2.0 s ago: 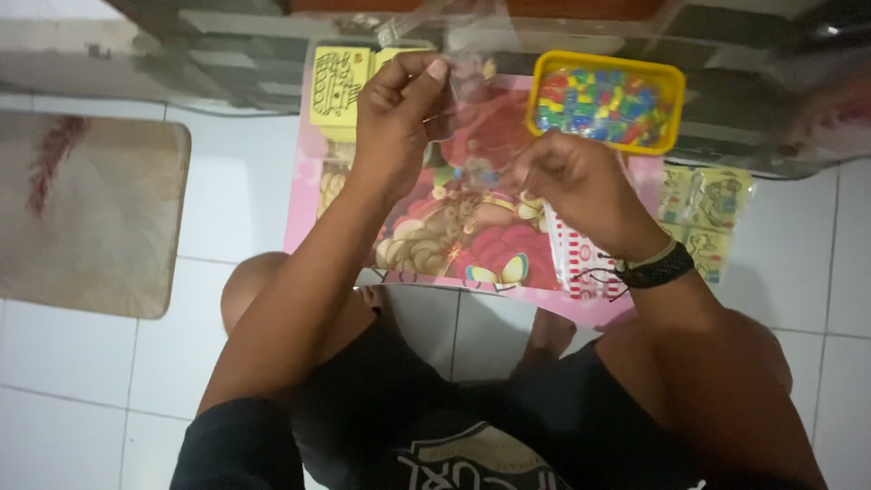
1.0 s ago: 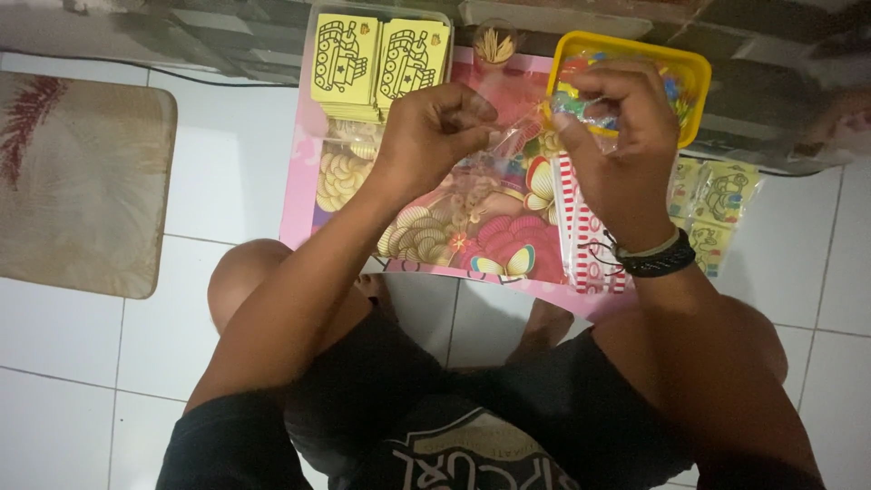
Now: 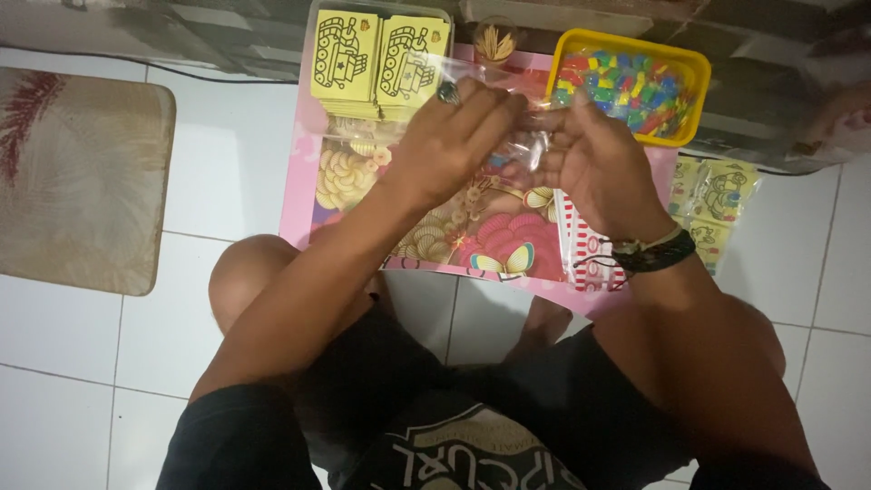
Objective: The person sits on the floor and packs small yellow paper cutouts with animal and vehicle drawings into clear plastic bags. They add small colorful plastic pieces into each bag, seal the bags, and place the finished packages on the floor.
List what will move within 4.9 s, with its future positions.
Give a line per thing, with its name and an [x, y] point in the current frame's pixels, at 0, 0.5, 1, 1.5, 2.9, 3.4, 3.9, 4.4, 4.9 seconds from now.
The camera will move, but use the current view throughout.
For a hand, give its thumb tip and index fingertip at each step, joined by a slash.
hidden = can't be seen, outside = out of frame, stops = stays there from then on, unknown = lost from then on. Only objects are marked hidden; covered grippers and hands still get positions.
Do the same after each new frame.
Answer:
clear plastic bag: [517, 129] [513, 147] [518, 173] hidden [485, 113] [519, 135] [501, 132] [492, 154] [495, 167]
yellow card with tank drawing: [412, 57] [412, 57] [412, 57] [412, 57] [595, 39] [598, 53] [570, 67] [551, 95] [548, 115]
left hand: [517, 121]/[518, 103] [502, 158]/[519, 76] [482, 209]/[513, 165] [484, 204]/[490, 204] [462, 125]/[450, 113] [489, 128]/[496, 128] [471, 116]/[474, 117] [471, 131]/[477, 131] [479, 144]/[489, 145]
right hand: [570, 99]/[526, 122] [539, 148]/[519, 150] [521, 175]/[514, 148] [420, 103]/[428, 93] [626, 59]/[663, 16] [629, 76]/[651, 51] [602, 82]/[611, 62] [592, 92]/[609, 99] [592, 99]/[593, 93]

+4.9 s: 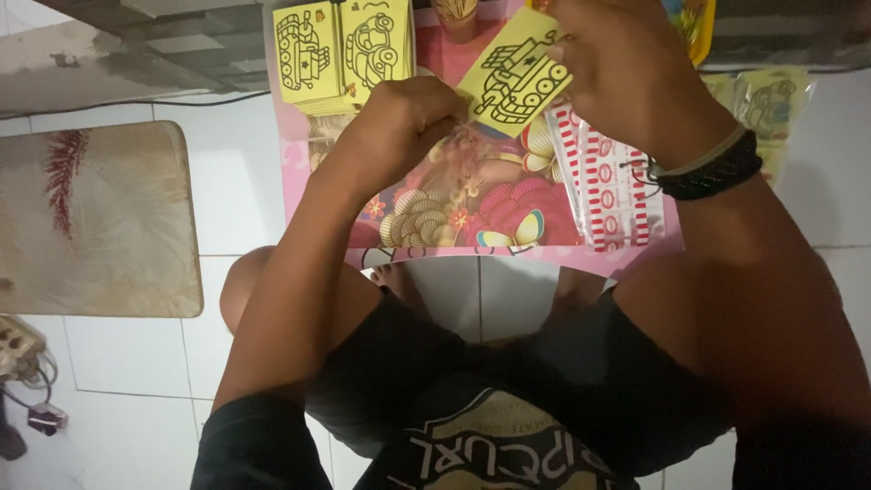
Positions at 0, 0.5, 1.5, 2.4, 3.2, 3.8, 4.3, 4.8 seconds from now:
clear plastic bag: [474, 143] [493, 123] [482, 140] [453, 134] [440, 141] [434, 145] [464, 115] [475, 119]
yellow card with tank drawing: [517, 75] [496, 115] [480, 145] [448, 158] [447, 159] [444, 163] [469, 114] [479, 122]
left hand: [453, 122]/[461, 121] [476, 124]/[475, 128] [481, 107]/[479, 109] [453, 98]/[449, 99] [439, 96]/[436, 99] [434, 101]/[434, 104] [463, 65]/[461, 73] [478, 81]/[478, 79]
right hand: [564, 44]/[563, 38] [529, 77]/[523, 76] [508, 96]/[497, 91] [630, 29]/[630, 11] [624, 27]/[607, 6] outside [520, 15]/[517, 15] [511, 48]/[519, 52]

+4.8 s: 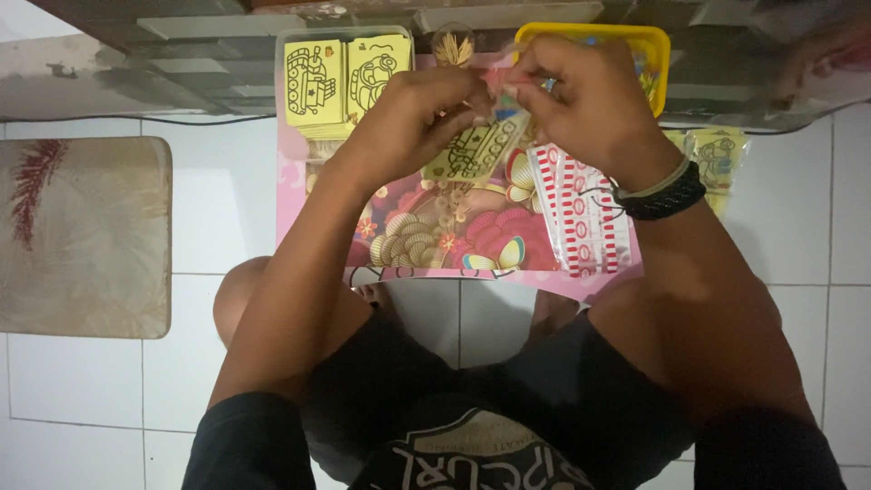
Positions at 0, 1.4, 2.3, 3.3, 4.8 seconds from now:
clear plastic bag: [479, 144] [481, 28] [477, 52] [464, 42] [490, 79]
yellow card with tank drawing: [478, 150] [458, 30] [467, 49] [463, 35] [483, 76]
small packet of colorful pieces: [509, 93] [507, 43] [502, 65] [469, 80] [474, 116]
left hand: [484, 112]/[484, 111] [437, 66]/[449, 44] [449, 81]/[449, 84] [435, 70]/[415, 100] [498, 142]/[449, 29]
right hand: [510, 88]/[518, 92] [544, 24]/[529, 32] [538, 25]/[546, 27] [532, 44]/[550, 39] [517, 66]/[520, 71]

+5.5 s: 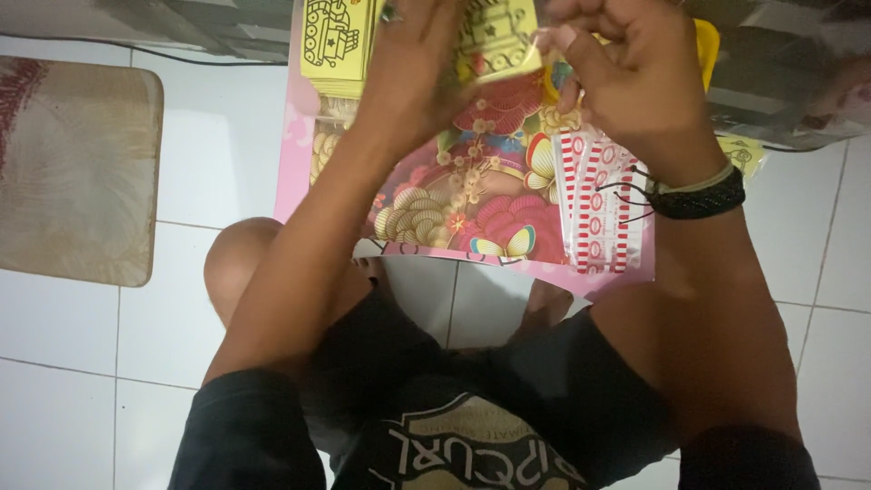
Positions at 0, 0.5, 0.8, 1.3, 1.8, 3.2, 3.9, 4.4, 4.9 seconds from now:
clear plastic bag: [501, 38] outside outside outside outside [522, 37] [530, 72] [542, 62] [567, 33]
yellow card with tank drawing: [495, 38] [418, 1] outside outside outside [496, 35] [513, 73] [524, 56] [549, 27]
small packet of colorful pieces: [475, 64] [394, 14] [381, 5] [381, 9] [398, 24] [464, 67] [481, 99] [489, 90] [504, 77]
thin wooden stick: hidden hidden hidden hidden hidden [552, 33] [545, 80] [547, 70] [549, 61]
left hand: [474, 83]/outside [403, 35]/outside [402, 31]/outside [404, 31]/outside [416, 52]/outside [466, 79]/outside [514, 115]/[492, 13] [511, 128]/outside [469, 68]/[479, 37]

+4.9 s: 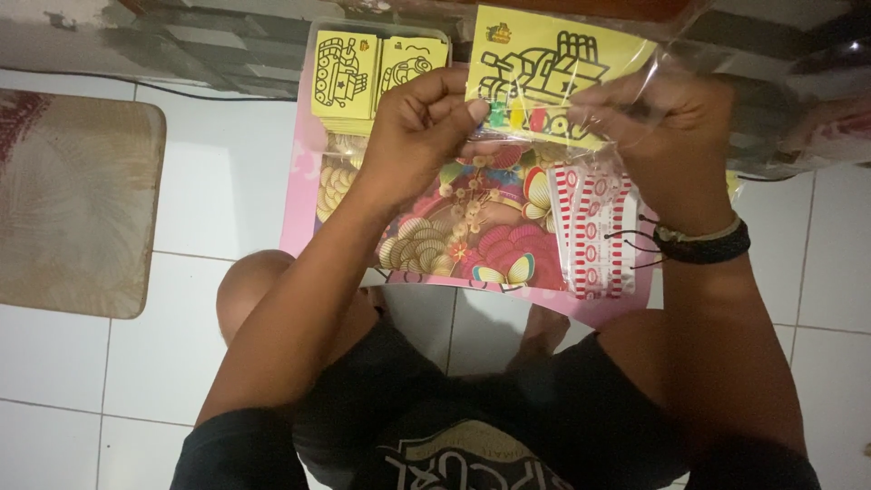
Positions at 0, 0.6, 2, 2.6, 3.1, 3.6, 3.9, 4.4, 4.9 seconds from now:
clear plastic bag: [572, 82] [567, 84] [554, 88] [538, 68] [508, 48] [510, 148] [499, 147] [506, 147] [522, 153]
yellow card with tank drawing: [555, 76] [550, 80] [540, 83] [522, 63] [504, 45] [510, 152] [497, 153] [504, 152] [519, 163]
small packet of colorful pieces: [514, 118] [518, 118] [506, 120] [487, 101] [493, 90] [524, 177] [514, 180] [518, 174] [531, 180]
thin wooden stick: [555, 105] [547, 113] [533, 128] hidden hidden hidden hidden hidden hidden
left hand: [483, 111]/[491, 83] [488, 115]/[494, 93] [489, 117]/[489, 90] [477, 100]/[468, 85] [476, 101]/[464, 77] [494, 118]/[491, 85] [488, 114]/[488, 101] [487, 113]/[485, 106] [489, 137]/[516, 78]
right hand: [570, 105]/[582, 102] [554, 111]/[567, 104] [546, 133]/[547, 124] [599, 90]/[594, 74] [576, 88]/[616, 29] [536, 131]/[535, 141] [537, 123]/[532, 127] [609, 81]/[622, 69] [562, 134]/[565, 92]

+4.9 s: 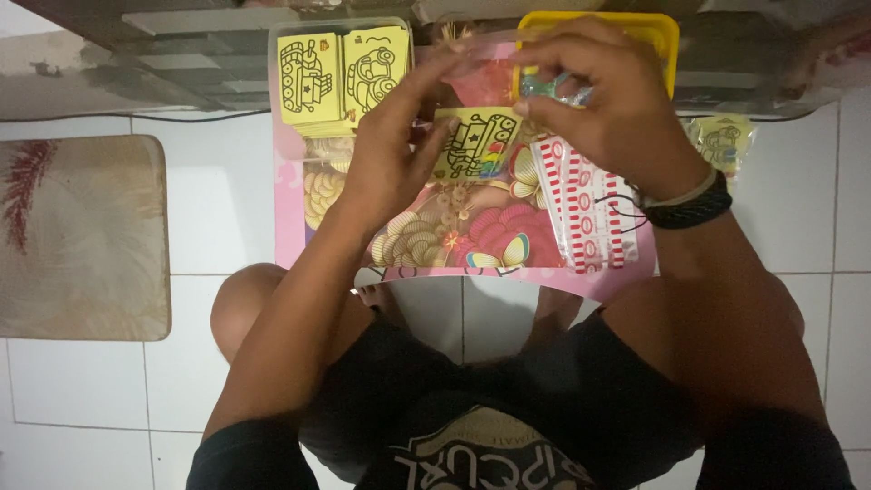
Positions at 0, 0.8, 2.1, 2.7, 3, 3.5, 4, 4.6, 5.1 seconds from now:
clear plastic bag: [479, 133] [456, 116] [471, 151] [488, 145] [483, 148] [477, 148] [476, 157] [601, 125] outside
yellow card with tank drawing: [478, 144] [455, 122] [472, 166] [487, 153] [483, 152] [477, 148] [476, 157] [601, 125] outside
small packet of colorful pieces: [493, 161] [480, 137] [492, 185] [510, 174] [508, 175] [493, 165] [497, 175] [635, 141] outside
left hand: [445, 122]/[455, 57] [417, 99]/[426, 71] [458, 113]/[448, 72] [458, 123]/[476, 93] [467, 128]/[468, 87] [460, 129]/[463, 113] [461, 130]/[436, 141] [576, 66]/[495, 99] outside/[820, 146]
right hand: [519, 108]/[513, 63] [656, 16]/[687, 19] [512, 113]/[514, 120] [546, 89]/[570, 38] [521, 122]/[521, 81] [509, 126]/[509, 112] [510, 124]/[524, 131] [656, 92]/[688, 99] outside

